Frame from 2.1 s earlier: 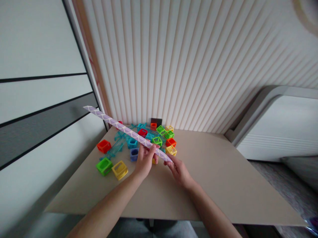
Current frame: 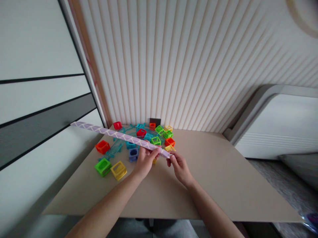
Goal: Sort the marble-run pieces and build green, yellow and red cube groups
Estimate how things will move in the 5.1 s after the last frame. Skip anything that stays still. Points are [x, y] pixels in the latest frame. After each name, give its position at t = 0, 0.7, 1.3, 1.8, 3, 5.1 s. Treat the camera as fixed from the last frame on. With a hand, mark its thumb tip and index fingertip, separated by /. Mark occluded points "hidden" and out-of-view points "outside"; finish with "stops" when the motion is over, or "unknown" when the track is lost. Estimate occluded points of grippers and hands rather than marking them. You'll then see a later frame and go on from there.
purple and white snake puzzle: [124, 138] [131, 139] [127, 138] [132, 136] [149, 145] hidden
left hand: [159, 148]/[150, 145] [166, 156]/[156, 147] [165, 154]/[155, 147] [158, 147]/[156, 147] [154, 145]/[158, 143] [171, 163]/[171, 168]
right hand: [171, 155]/[166, 155] [171, 156]/[164, 159] [166, 158]/[168, 156] [167, 158]/[163, 163] [200, 144]/[195, 144] unknown

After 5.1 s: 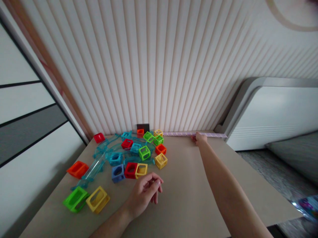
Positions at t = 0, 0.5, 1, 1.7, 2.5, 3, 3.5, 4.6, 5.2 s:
green marble-run cube: [149, 137] [149, 137] [149, 137] [149, 137] [149, 137] [149, 137] [151, 134] [142, 164] [147, 177]
yellow marble-run cube: [158, 133] [158, 133] [158, 133] [158, 133] [157, 135] [153, 138] stops
left hand: [161, 180]/[162, 185] [161, 181]/[162, 187] [162, 181]/[163, 187] [163, 182]/[164, 189] [164, 183]/[165, 188] [164, 184]/[165, 188] [164, 183]/[164, 187] [144, 166]/[148, 156] [149, 178]/[153, 160]

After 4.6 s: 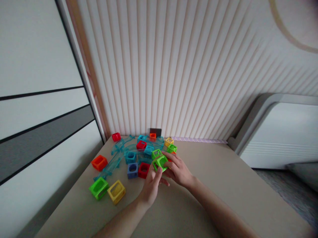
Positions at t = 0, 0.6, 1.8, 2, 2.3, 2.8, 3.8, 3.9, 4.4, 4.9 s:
green marble-run cube: [160, 163] [165, 176] [156, 165] [157, 164] [158, 164] [165, 170] [162, 172] stops
green marble-run cube: [157, 155] [157, 155] [174, 161] [173, 163] [173, 164] [177, 160] stops
left hand: [161, 166]/[163, 158] [167, 177]/[167, 163] [162, 165]/[155, 155] [163, 165]/[155, 154] [164, 166]/[157, 154] [171, 173]/[166, 159] [167, 170]/[161, 163] [167, 170]/[162, 164] [167, 170]/[161, 163] [168, 170]/[161, 159]
right hand: [165, 168]/[163, 166] [158, 158]/[156, 150] [176, 168]/[176, 153] [174, 170]/[175, 153] [174, 170]/[175, 154] [177, 167]/[180, 153] stops

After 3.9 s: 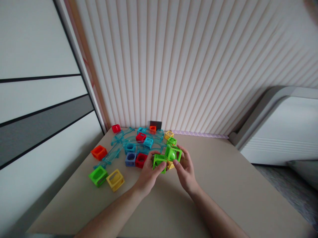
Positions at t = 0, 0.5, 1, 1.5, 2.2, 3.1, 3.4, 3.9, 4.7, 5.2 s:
green marble-run cube: [160, 163] [159, 163] [160, 162] [159, 165] [159, 164] [160, 167] [160, 167] [166, 165] stops
green marble-run cube: [173, 154] [173, 155] [174, 154] [171, 154] [172, 156] [172, 157] [172, 157] [181, 157] [178, 157] [178, 157]
left hand: [165, 161]/[160, 155] [165, 161]/[160, 154] [166, 162]/[160, 151] [166, 162]/[160, 153] [165, 163]/[158, 152] [160, 163]/[160, 154] [159, 161]/[160, 153] [160, 170]/[158, 153] [98, 183]/[94, 168] [97, 175]/[91, 166]
right hand: [175, 160]/[178, 147] [174, 160]/[177, 148] [174, 159]/[178, 146] [173, 160]/[176, 145] [170, 163]/[175, 144] [168, 166]/[172, 149] [167, 166]/[172, 148] [174, 163]/[178, 146] stops

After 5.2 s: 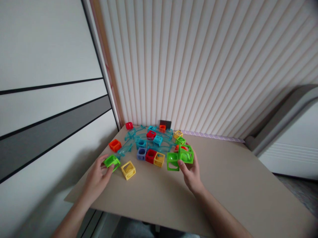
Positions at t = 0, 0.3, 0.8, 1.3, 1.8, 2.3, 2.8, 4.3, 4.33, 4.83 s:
green marble-run cube: [173, 162] [173, 162] [175, 161] [176, 160] [175, 161] [170, 169] [167, 170] [171, 170] stops
green marble-run cube: [186, 154] [185, 154] [187, 151] [186, 150] [185, 151] [177, 155] [174, 156] [174, 154] [174, 154] [169, 151]
green marble-run cube: [112, 163] [116, 154] [167, 151] [165, 153] [163, 153] [165, 154] [162, 154] [163, 160] stops
left hand: [114, 163]/[109, 156] [114, 153]/[110, 149] [164, 145]/[164, 143] [160, 149]/[160, 147] [155, 148]/[161, 146] [160, 147]/[164, 145] [155, 148]/[162, 144] [165, 153]/[168, 149] [166, 153]/[168, 149] [165, 152]/[166, 146]
right hand: [180, 160]/[185, 146] [179, 159]/[185, 145] [182, 155]/[185, 144] [181, 154]/[183, 144] [179, 155]/[183, 144] [172, 163]/[178, 147] [171, 165]/[175, 147] [172, 161]/[175, 145] [172, 161]/[175, 145] [170, 165]/[177, 144]

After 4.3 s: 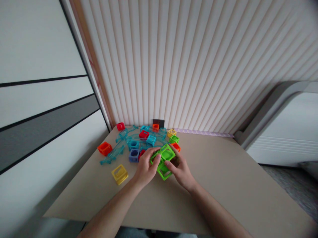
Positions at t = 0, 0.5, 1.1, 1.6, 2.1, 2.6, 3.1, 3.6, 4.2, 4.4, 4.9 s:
green marble-run cube: [164, 171] [165, 168] [168, 164] [169, 165] [169, 168] [167, 161] [161, 163] [161, 167] [161, 170] [160, 173] [161, 175]
green marble-run cube: [167, 153] [162, 151] [159, 149] [162, 150] [163, 151] [174, 147] [174, 154] [174, 157] [175, 158] [174, 160] [174, 161]
green marble-run cube: [156, 160] [156, 160] [158, 163] [158, 163] [157, 163] [163, 149] [163, 149] [163, 153] [162, 154] [161, 157] [161, 158]
left hand: [159, 153]/[161, 149] [158, 152]/[159, 145] [154, 151]/[158, 144] [161, 155]/[159, 145] [162, 157]/[161, 147] [165, 158]/[159, 142] [158, 153]/[162, 148] [159, 154]/[161, 145] [162, 157]/[160, 147] [165, 161]/[160, 149] [165, 164]/[159, 150]
right hand: [166, 161]/[168, 144] [164, 166]/[170, 143] [164, 162]/[166, 146] [166, 160]/[165, 148] [165, 162]/[162, 151] [172, 154]/[171, 147] [170, 158]/[175, 142] [168, 161]/[172, 147] [168, 164]/[174, 149] [167, 166]/[173, 149] [168, 167]/[173, 153]

